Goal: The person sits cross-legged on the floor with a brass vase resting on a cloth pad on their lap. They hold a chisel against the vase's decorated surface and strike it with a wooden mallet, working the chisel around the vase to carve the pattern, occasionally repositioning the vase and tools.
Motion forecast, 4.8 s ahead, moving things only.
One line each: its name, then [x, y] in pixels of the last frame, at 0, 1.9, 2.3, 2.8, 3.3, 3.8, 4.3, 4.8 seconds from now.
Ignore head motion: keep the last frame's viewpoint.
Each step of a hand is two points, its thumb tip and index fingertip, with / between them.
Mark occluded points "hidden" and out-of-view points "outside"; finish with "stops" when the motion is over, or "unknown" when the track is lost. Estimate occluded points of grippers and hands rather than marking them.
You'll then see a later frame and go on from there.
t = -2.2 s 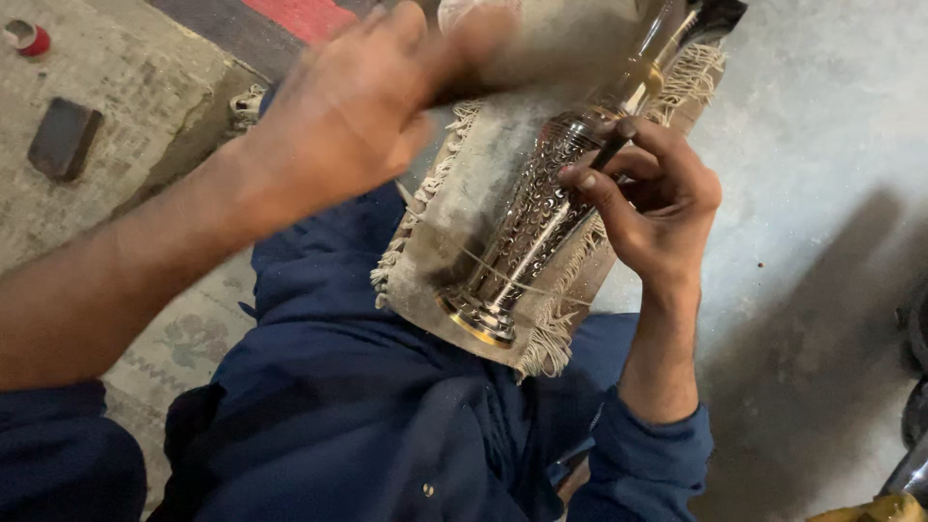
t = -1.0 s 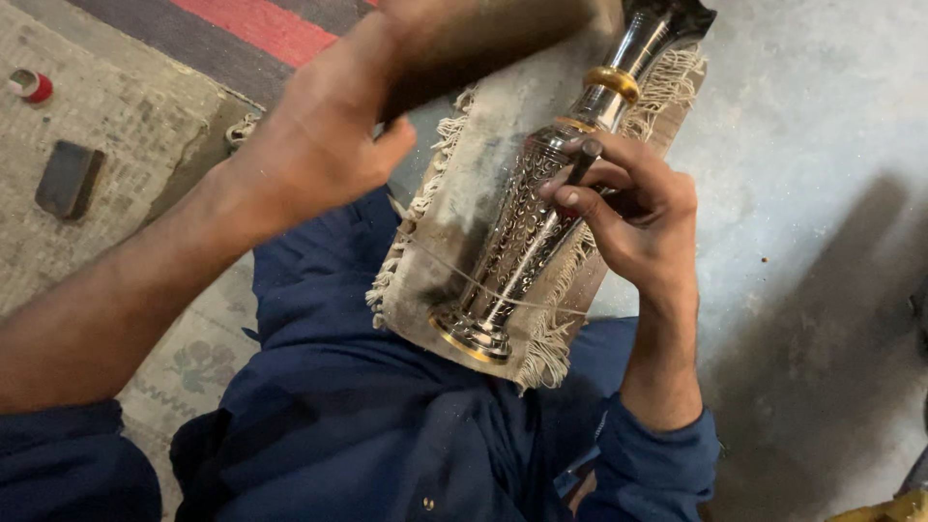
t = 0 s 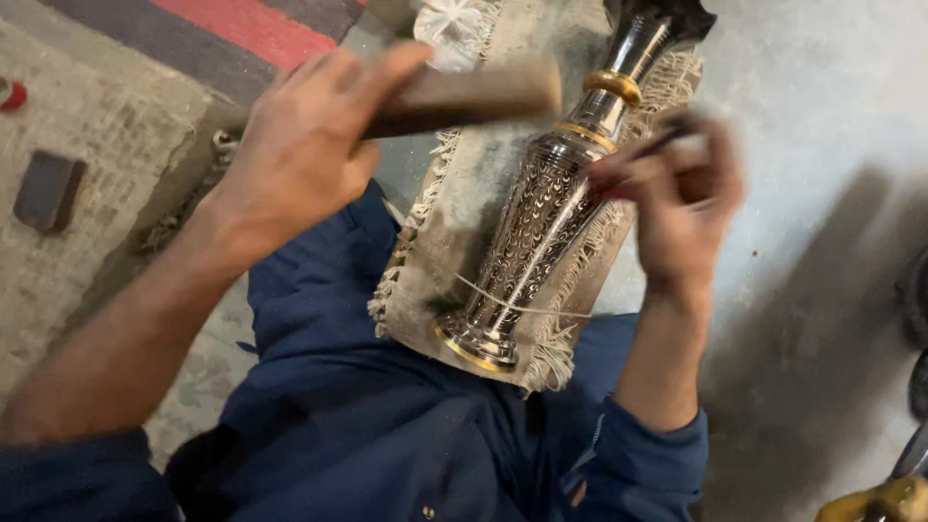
wooden mallet stick: [428, 99] hidden [519, 41] [530, 25] [496, 41] [458, 52] [548, 60] [485, 32]
dark metal chisel: [645, 151] [620, 137] [620, 134] [623, 133] [620, 137] [650, 142] [638, 158] [647, 152]
right hand: [621, 162]/[651, 122] [595, 151]/[631, 107] [597, 149]/[631, 111] [599, 150]/[626, 111] [600, 154]/[623, 109] [620, 155]/[653, 112] [612, 169]/[660, 129] [626, 161]/[670, 126]

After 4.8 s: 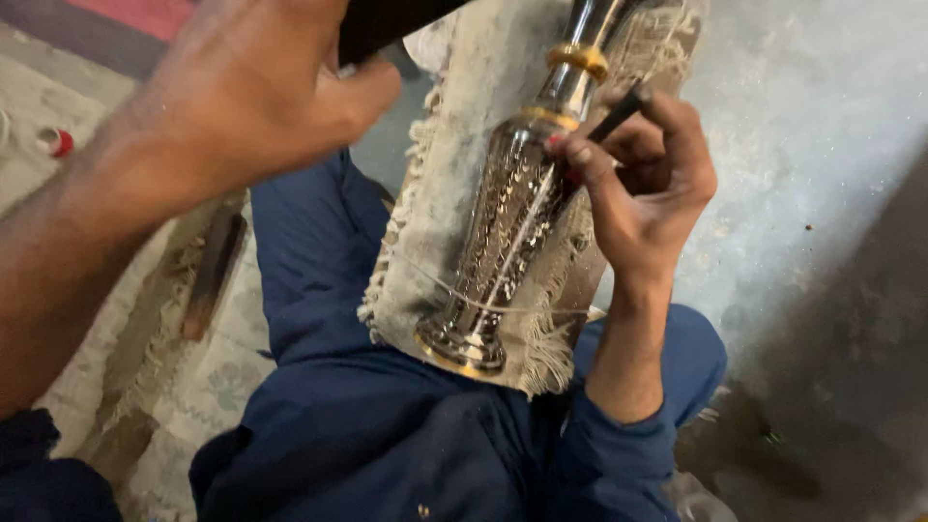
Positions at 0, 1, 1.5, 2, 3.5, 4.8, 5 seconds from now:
wooden mallet stick: [389, 20] [473, 15] [444, 20] [415, 25] [501, 33] [521, 33] [507, 28]
dark metal chisel: [606, 126] [605, 127] [606, 127] [605, 132] [607, 148] [599, 155] [602, 154]
left hand: [375, 62]/[367, 17] [371, 25]/outside unknown
right hand: [587, 139]/[626, 94] [585, 137]/[623, 100] [581, 143]/[617, 100] [583, 142]/[616, 102] [578, 159]/[625, 123] [584, 162]/[617, 126] [583, 169]/[624, 130]

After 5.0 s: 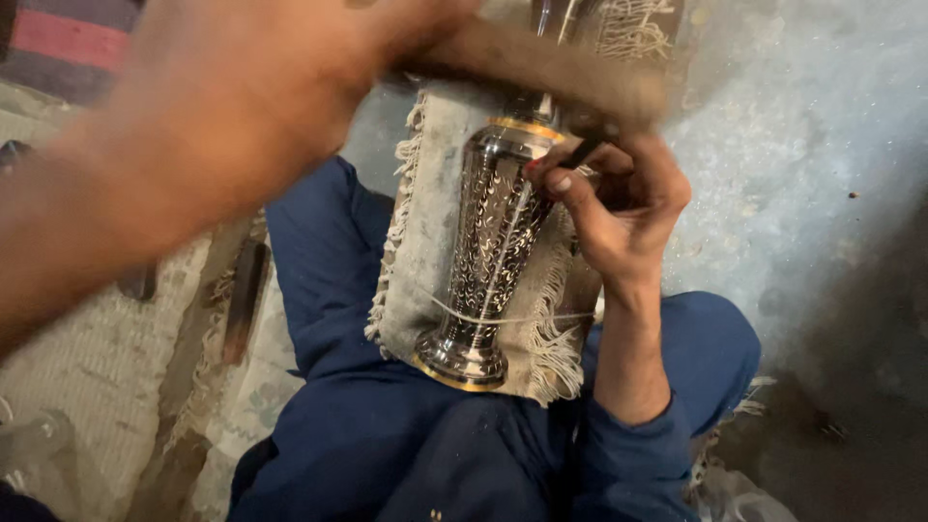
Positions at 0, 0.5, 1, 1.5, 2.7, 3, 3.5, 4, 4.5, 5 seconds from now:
wooden mallet stick: [442, 51] [380, 171] [349, 203] [349, 203] [354, 76] [335, 56] [334, 33] [322, 48] [338, 29] [343, 42]
dark metal chisel: [579, 155] [583, 174] [605, 147] [668, 287] [511, 174] [500, 176] [515, 168] [513, 171] [517, 169] [509, 172]
engraved brass vase: [503, 196] [503, 196] [500, 197] [517, 197] [478, 195] stops
left hand: [359, 50]/[411, 6] [367, 216]/[379, 173] [444, 415]/[458, 392] [442, 405]/[446, 408] [327, 158]/[333, 76] [295, 65]/outside [276, 85]/outside [275, 40]/outside [280, 53]/[298, 15] [292, 67]/[306, 12]
right hand: [561, 172]/[597, 129] [550, 187]/[601, 153] [574, 139]/[609, 110] [651, 287]/[654, 273] [499, 187]/[513, 148] [491, 188]/[504, 144] [499, 181]/[523, 146] [505, 179]/[526, 147] [503, 182]/[526, 148] [493, 180]/[519, 144]

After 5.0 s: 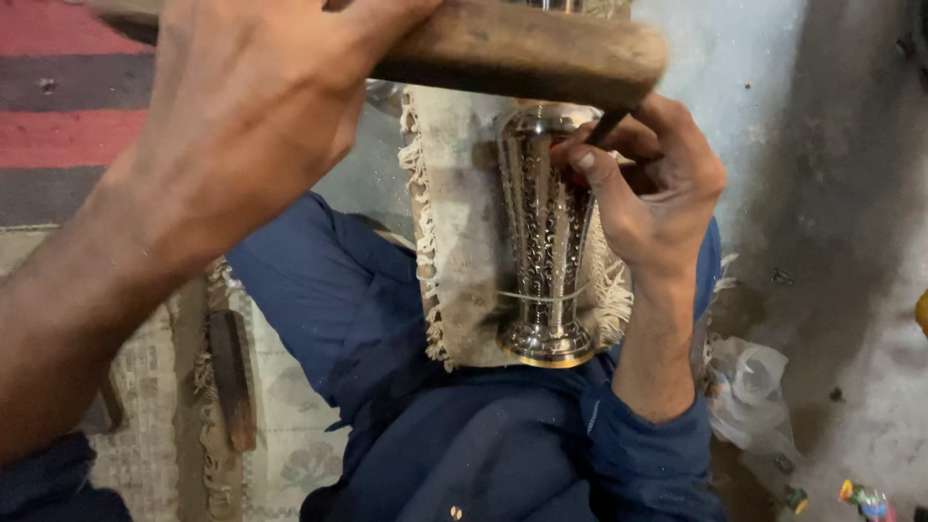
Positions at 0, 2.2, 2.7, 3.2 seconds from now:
wooden mallet stick: [420, 41] hidden outside outside
dark metal chisel: [600, 132] [624, 94] stops
right hand: [580, 145]/[609, 102] [593, 103]/[646, 68] [593, 107]/[646, 69] [592, 107]/[635, 64]

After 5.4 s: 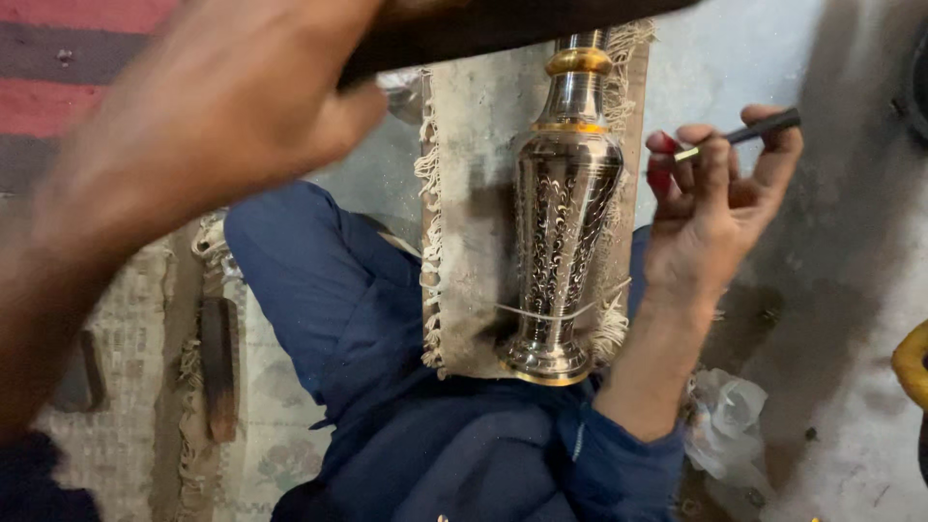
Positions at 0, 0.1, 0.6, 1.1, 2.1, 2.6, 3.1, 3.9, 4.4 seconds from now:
wooden mallet stick: [450, 26] [441, 52] [413, 134] [461, 75] [455, 69] [469, 32] [460, 59] [431, 5] [411, 87]
dark metal chisel: [732, 138] [715, 146] [618, 134] [617, 132] [614, 138] [614, 138] [611, 143] [620, 129] [696, 91]
left hand: [359, 91]/[376, 4] [388, 140]/[405, 20] [448, 220]/[439, 144] [413, 134]/[443, 16] [400, 103]/[453, 16] [406, 94]/[457, 13] [410, 79]/outside [409, 75]/outside [366, 145]/[391, 35]
right hand: [720, 135]/[753, 106] [701, 145]/[734, 116] [602, 148]/[620, 105] [598, 150]/[630, 106] [597, 152]/[620, 103] [596, 156]/[611, 110] [600, 158]/[612, 108] [598, 147]/[627, 94] [663, 102]/[686, 55]

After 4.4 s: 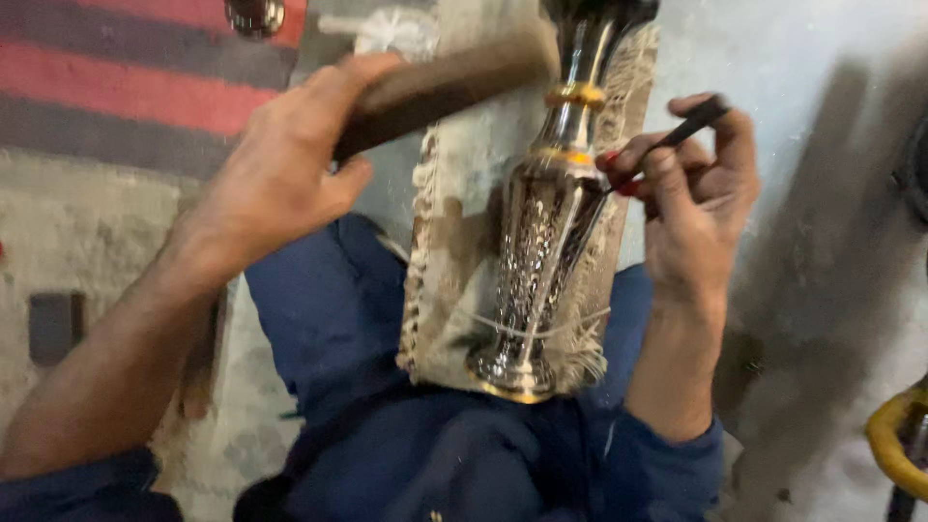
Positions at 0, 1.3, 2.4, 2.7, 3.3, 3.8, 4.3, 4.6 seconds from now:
wooden mallet stick: [406, 104] [422, 124] [425, 130] [434, 138] [425, 143] [385, 118] [377, 204] [408, 220]
dark metal chisel: [670, 139] [573, 151] [572, 156] [571, 155] [573, 164] [557, 162] [620, 184] [710, 176]
left hand: [359, 152]/[390, 55] [382, 190]/[419, 99] [366, 143]/[428, 77] [375, 141]/[429, 81] [379, 164]/[418, 73] [379, 148]/[375, 74] [372, 244]/[383, 193] [417, 230]/[406, 180]
right hand: [639, 146]/[663, 105] [566, 176]/[570, 117] [567, 183]/[562, 129] [568, 185]/[562, 142] [571, 181]/[559, 139] [565, 178]/[554, 138] [576, 210]/[620, 176] [686, 151]/[693, 161]

